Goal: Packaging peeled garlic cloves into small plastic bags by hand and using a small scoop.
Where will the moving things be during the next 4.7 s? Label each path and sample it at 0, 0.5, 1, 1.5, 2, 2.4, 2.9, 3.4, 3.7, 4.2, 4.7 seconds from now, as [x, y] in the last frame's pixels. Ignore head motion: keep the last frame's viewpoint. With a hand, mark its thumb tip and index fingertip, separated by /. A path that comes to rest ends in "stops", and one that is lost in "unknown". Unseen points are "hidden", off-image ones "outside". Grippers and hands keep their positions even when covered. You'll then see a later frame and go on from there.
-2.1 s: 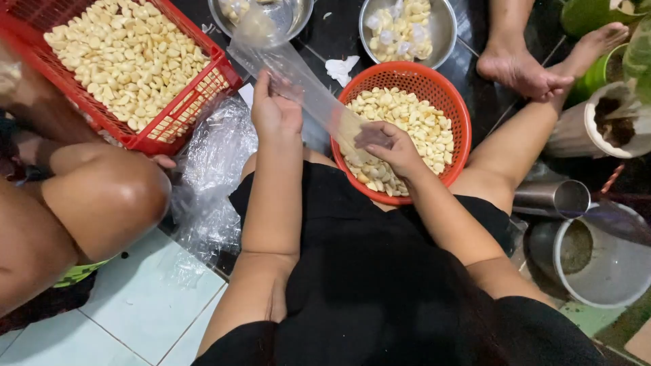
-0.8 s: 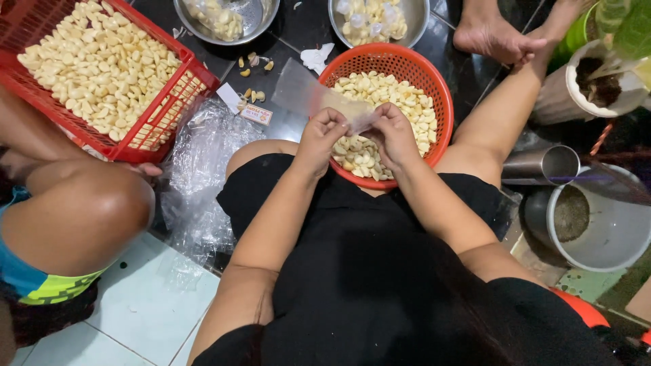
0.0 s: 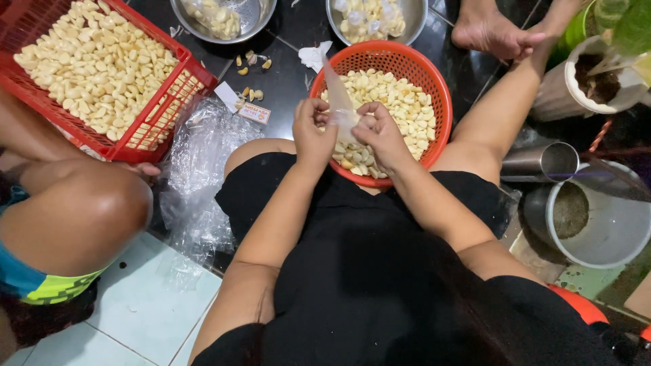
small clear plastic bag: [339, 102] [348, 114] [300, 95] [290, 96] [291, 103] [291, 105] [295, 98] [362, 102] [394, 93] [405, 97] [400, 100]
handful of peeled garlic cloves: hidden hidden hidden hidden hidden hidden [334, 132] [386, 112] [442, 88] [441, 88] [425, 87]
left hand: [331, 118]/[325, 108] [347, 136]/[355, 128] [286, 112]/[289, 90] [276, 114]/[279, 87] [280, 120]/[281, 94] [282, 124]/[281, 100] [280, 117]/[282, 91] [342, 120]/[353, 93] [374, 106]/[382, 90] [397, 112]/[401, 87] [393, 116]/[399, 87]
right hand: [350, 131]/[358, 114] [376, 102]/[376, 95] [326, 110]/[331, 85] [317, 135]/[321, 112] [326, 144]/[322, 121] [324, 144]/[321, 122] [331, 133]/[334, 121] [383, 98]/[385, 93] [463, 70]/[447, 64] [461, 76]/[458, 67] [445, 77]/[444, 70]

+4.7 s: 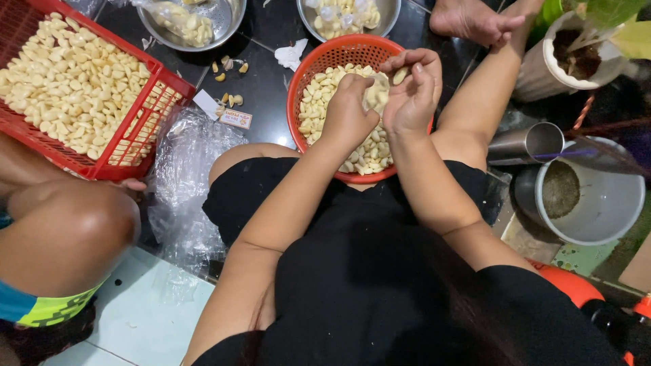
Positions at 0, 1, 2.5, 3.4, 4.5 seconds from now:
small clear plastic bag: [375, 94] [332, 96] [333, 92] [334, 93] [358, 100]
handful of peeled garlic cloves: hidden hidden hidden [350, 140] [388, 75]
left hand: [370, 111]/[373, 80] [331, 126]/[328, 98] [317, 103]/[324, 78] [321, 106]/[326, 78] [350, 113]/[352, 80]
right hand: [414, 68]/[412, 60] [356, 95]/[357, 84] [341, 146]/[342, 128] [348, 140]/[347, 134] [399, 54]/[394, 54]

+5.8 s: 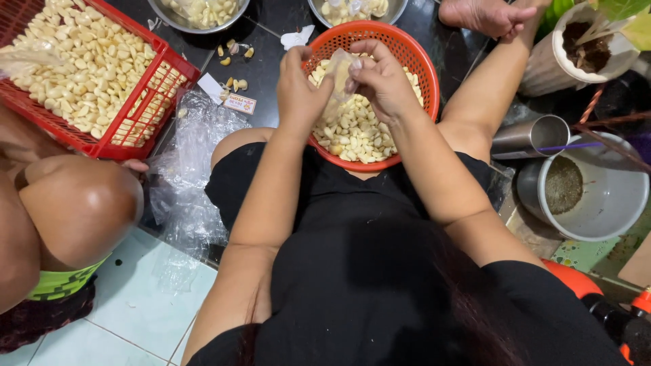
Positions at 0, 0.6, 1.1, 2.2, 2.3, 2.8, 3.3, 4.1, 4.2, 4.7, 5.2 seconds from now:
small clear plastic bag: [337, 83] [335, 86] [337, 79] [342, 110] [349, 119] [399, 131] [362, 149] [384, 166] [390, 141] [337, 102] [354, 124]
left hand: [330, 76]/[312, 55] [327, 58]/[321, 52] [304, 57]/[315, 49] [359, 145]/[356, 112] [369, 144]/[373, 138] [369, 157]/[361, 162] [357, 161]/[355, 151] [411, 154]/[398, 151] [395, 107]/[387, 106] [336, 79]/[334, 83] [354, 131]/[355, 118]
right hand: [349, 72]/[354, 51] [371, 55]/[363, 46] [372, 64]/[393, 22] [331, 100]/[317, 107] [335, 101]/[322, 111] [342, 203]/[320, 193] [392, 142]/[388, 139] [374, 83]/[366, 78] [340, 95]/[333, 95] [357, 86]/[353, 95] [357, 98]/[363, 96]

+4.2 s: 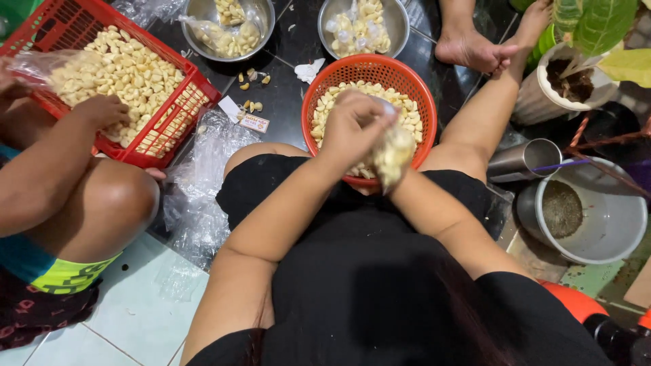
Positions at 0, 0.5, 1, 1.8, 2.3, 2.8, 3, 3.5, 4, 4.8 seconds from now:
small clear plastic bag: [392, 150] [345, 119] [359, 138] [365, 150] [366, 148] [360, 139] [360, 141] [358, 158] [360, 158] [388, 19]
left hand: [395, 117]/[388, 117] [344, 98]/[342, 102] [358, 142]/[360, 132] [371, 179]/[361, 151] [370, 173]/[361, 140] [367, 157]/[364, 127] [366, 155]/[362, 125] [377, 171]/[368, 140] [378, 171]/[370, 140] [318, 136]/[308, 123]
right hand: [347, 110]/[341, 112] [362, 106]/[359, 115] [362, 115]/[367, 113] [362, 140]/[368, 139] [362, 132]/[365, 133] [365, 126]/[360, 109] [356, 134]/[353, 117] [357, 138]/[353, 130] [352, 144]/[355, 129] outside

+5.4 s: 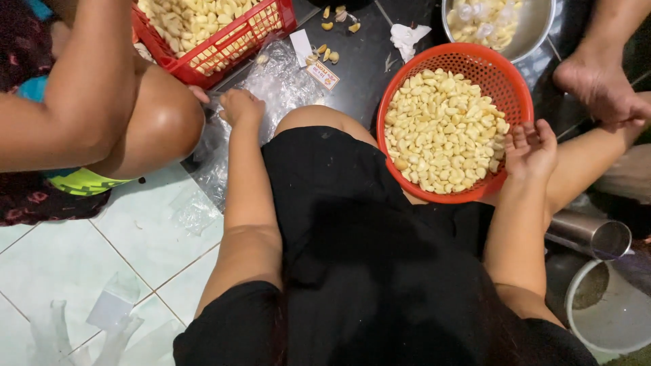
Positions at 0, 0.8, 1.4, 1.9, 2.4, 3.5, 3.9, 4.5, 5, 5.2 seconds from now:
small clear plastic bag: [254, 102] [410, 121] [441, 112] [460, 123] [443, 125] [432, 149] [415, 128] [415, 126] [422, 123] [426, 127]
left hand: [253, 102]/[257, 105] [403, 145]/[398, 145] [432, 158]/[421, 155] [415, 157]/[417, 154] [424, 166]/[425, 148] [396, 140]/[400, 138] [402, 156]/[405, 153] [399, 137]/[411, 121] [407, 141]/[418, 114] [410, 145]/[422, 119]
right hand: [541, 123]/[540, 123] [445, 142]/[438, 119] [440, 163]/[443, 166] [449, 144]/[453, 138] [448, 142]/[450, 138] [420, 188]/[419, 168] [410, 172]/[417, 159] [409, 145]/[432, 110] [398, 155]/[411, 133] [397, 159]/[415, 137]

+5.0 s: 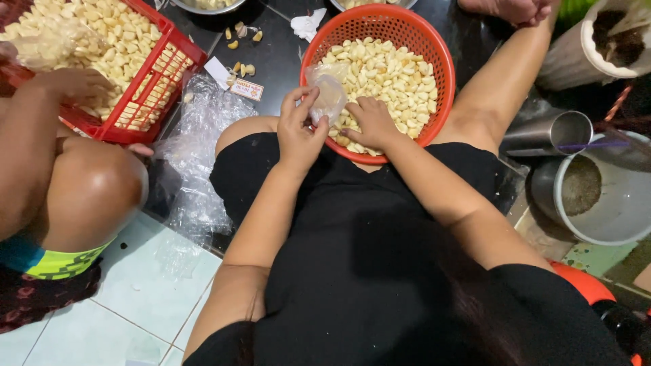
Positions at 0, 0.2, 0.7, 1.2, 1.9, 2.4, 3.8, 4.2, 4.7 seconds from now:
small clear plastic bag: [327, 95] [331, 96] [343, 101] [346, 101] [349, 105] [349, 104] [371, 88] [348, 75] [353, 83]
handful of peeled garlic cloves: hidden hidden hidden hidden [357, 132] [386, 92] hidden hidden hidden
left hand: [324, 116]/[317, 88] [328, 119]/[321, 90] [326, 116]/[331, 92] [332, 117]/[336, 92] [338, 119]/[341, 94] [341, 120]/[343, 93] [367, 103]/[367, 77] [342, 89]/[338, 61] [346, 97]/[344, 70]
right hand: [341, 133]/[346, 109] [340, 137]/[350, 111] [340, 132]/[349, 116] [348, 136]/[354, 127] [346, 125]/[357, 122] [386, 64]/[378, 78] [414, 63]/[395, 68] [370, 103]/[381, 78] [375, 118]/[385, 94]

